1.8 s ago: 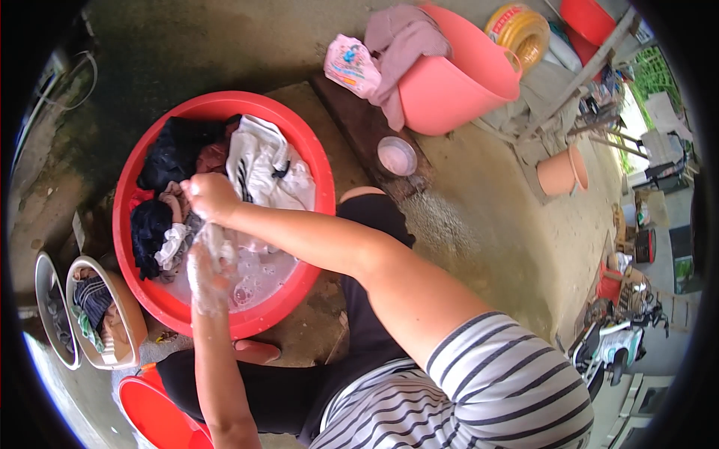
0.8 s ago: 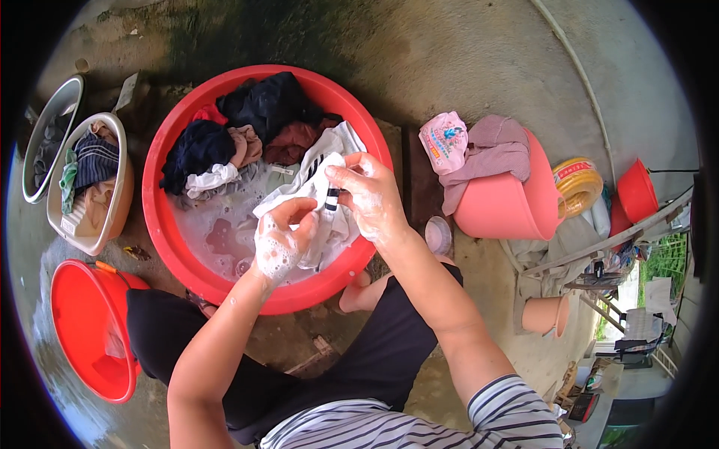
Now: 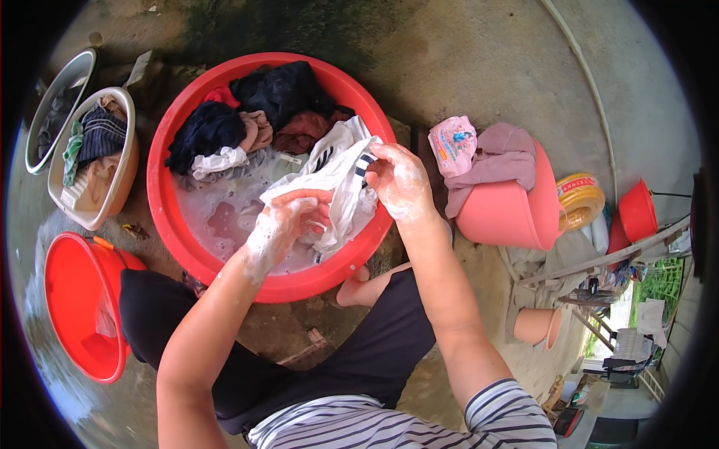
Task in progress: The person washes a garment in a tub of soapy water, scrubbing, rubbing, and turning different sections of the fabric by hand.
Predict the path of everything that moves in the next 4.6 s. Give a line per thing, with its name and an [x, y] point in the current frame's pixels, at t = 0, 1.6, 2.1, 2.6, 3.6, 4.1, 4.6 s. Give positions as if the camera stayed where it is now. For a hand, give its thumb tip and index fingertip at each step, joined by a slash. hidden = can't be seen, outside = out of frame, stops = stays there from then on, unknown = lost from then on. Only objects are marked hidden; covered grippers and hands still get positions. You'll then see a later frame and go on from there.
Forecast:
white garment with black stripes: [335, 189] [317, 196] [316, 202] [330, 190] [320, 196] [363, 186] [330, 195]
left hand: [315, 206]/[329, 198] [273, 222]/[281, 214] [246, 236]/[252, 240] [267, 203]/[273, 201] [271, 205]/[276, 212] [317, 207]/[328, 190] [267, 201]/[285, 197]
right hand: [379, 148]/[376, 147] [270, 215]/[281, 212] [273, 220]/[278, 209] [276, 194]/[283, 188] [314, 177]/[319, 178] [421, 163]/[399, 140] [410, 147]/[398, 145]

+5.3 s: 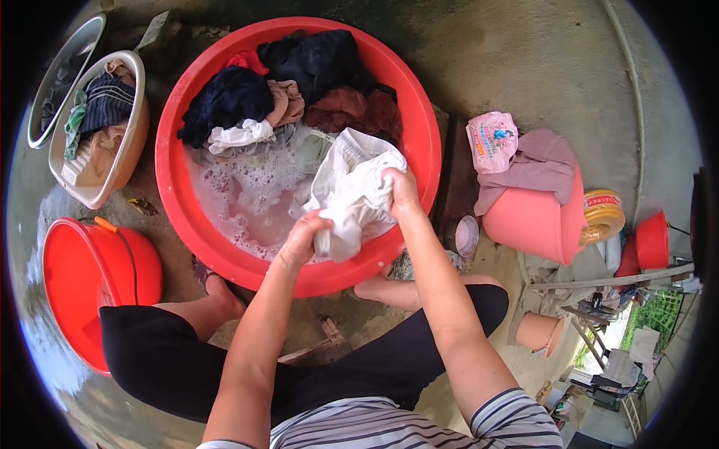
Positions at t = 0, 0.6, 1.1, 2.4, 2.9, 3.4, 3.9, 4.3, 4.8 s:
white garment with black stripes: [353, 193] [348, 197] [339, 206] [342, 207] [370, 194] [362, 218] [367, 221] [354, 219] [346, 218]
left hand: [330, 216]/[338, 214] [289, 194]/[307, 200] [272, 211]/[292, 201] [289, 212]/[304, 208] [352, 233]/[342, 180] [312, 219]/[322, 200] [315, 215]/[333, 213] [300, 219]/[313, 220] [279, 207]/[285, 201]
right hand: [381, 171]/[377, 164] [284, 215]/[295, 208] [270, 208]/[280, 206] [260, 251]/[271, 241] [375, 155]/[362, 169] [395, 159]/[384, 156] [332, 188]/[336, 194] [326, 187]/[330, 197] [331, 236]/[331, 231]

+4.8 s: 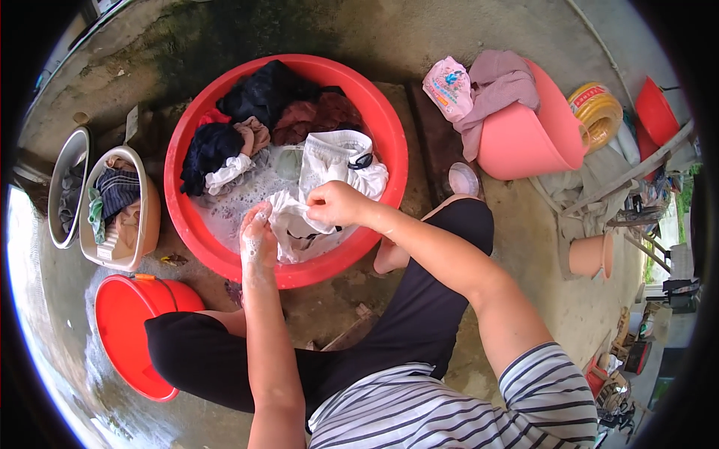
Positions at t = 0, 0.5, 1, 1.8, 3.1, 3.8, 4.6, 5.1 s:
white garment with black stripes: [319, 196] [321, 191] [324, 189] [311, 201] [329, 195] [311, 200] [332, 194] [336, 193]
left hand: [262, 206]/[268, 201] [291, 213]/[294, 209] [300, 220]/[304, 218] [247, 215]/[253, 212] [280, 223]/[286, 213] [241, 234]/[248, 234] [277, 227]/[285, 227] [277, 229]/[284, 234]
right hand: [311, 214]/[312, 212] [310, 211]/[309, 208] [312, 222]/[315, 215] [342, 163]/[337, 165] [353, 151]/[335, 152] [244, 280]/[252, 275] [267, 263]/[274, 257] [274, 245]/[282, 244]

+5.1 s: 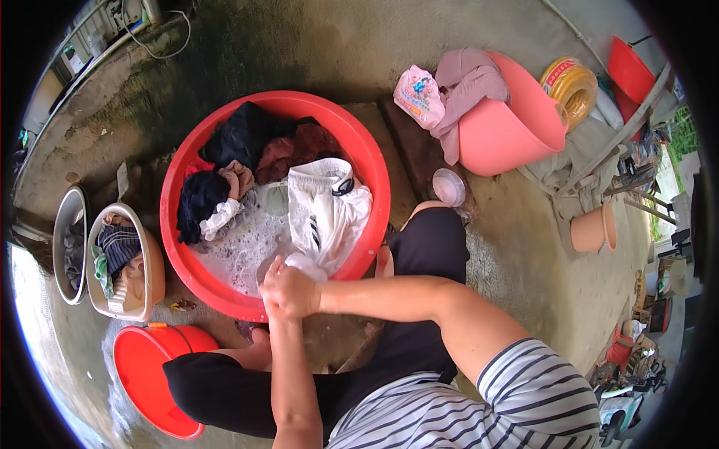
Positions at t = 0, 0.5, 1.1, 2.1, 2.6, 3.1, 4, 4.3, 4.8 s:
left hand: [270, 267]/[277, 271] [300, 257]/[311, 252] [278, 264]/[288, 268] [258, 290]/[262, 282] [235, 260]/[250, 261] [282, 256]/[294, 251] [279, 269]/[277, 272] [266, 271]/[273, 275] [267, 280]/[269, 277]
right hand: [269, 283]/[276, 280] [289, 228]/[297, 230] [257, 294]/[273, 287] [258, 284]/[271, 284] [289, 270]/[297, 258] [279, 238]/[290, 241] [267, 283]/[279, 281] [256, 267]/[273, 270] [259, 298]/[272, 294]

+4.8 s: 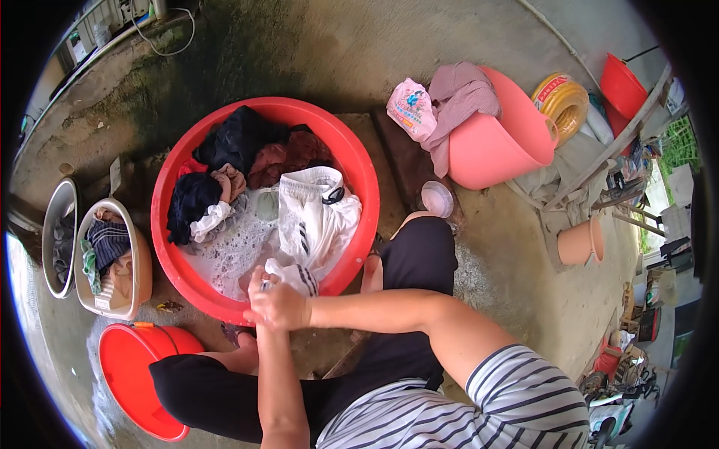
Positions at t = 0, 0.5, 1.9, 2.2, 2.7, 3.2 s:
white garment with black stripes: [310, 232] [305, 228] [296, 239] [297, 232] [311, 228] [297, 237]
left hand: [252, 285]/[253, 283] [266, 270]/[276, 269] [218, 269]/[223, 272] [253, 267]/[264, 268] [271, 274]/[283, 265] [244, 281]/[241, 279]
right hand: [244, 303]/[257, 300] [256, 246]/[268, 252] [295, 269]/[293, 258] [257, 303]/[254, 293] [262, 248]/[273, 253] [271, 268]/[271, 262]

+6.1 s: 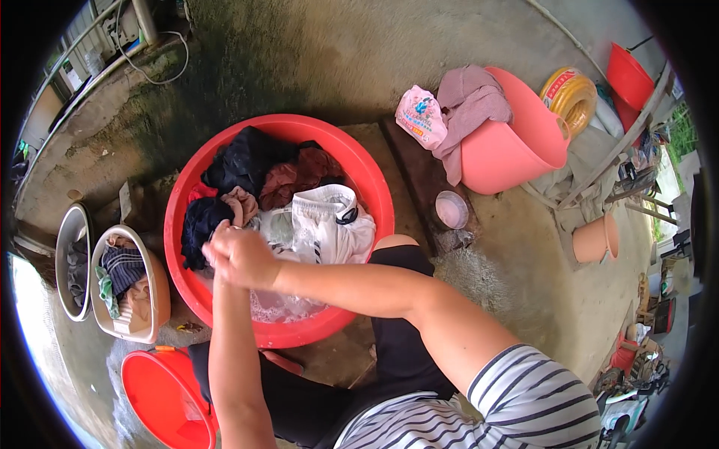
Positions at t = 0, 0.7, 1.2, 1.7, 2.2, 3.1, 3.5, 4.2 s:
white garment with black stripes: [315, 241] [302, 252] [300, 255] [288, 254] [310, 253] [291, 246] [314, 254] [315, 241]
left hand: [220, 236]/[238, 221] [241, 229]/[237, 231] [243, 243]/[243, 230] [176, 256]/[178, 252] [284, 278]/[291, 258] [216, 243]/[233, 239] [261, 237]/[273, 235] [259, 232]/[274, 228]
right hand: [220, 227]/[232, 236] [256, 232]/[255, 234] [257, 217]/[269, 219] [288, 223]/[284, 213] [276, 222]/[273, 222] [290, 219]/[288, 215] [246, 225]/[261, 229] [249, 205]/[261, 215]

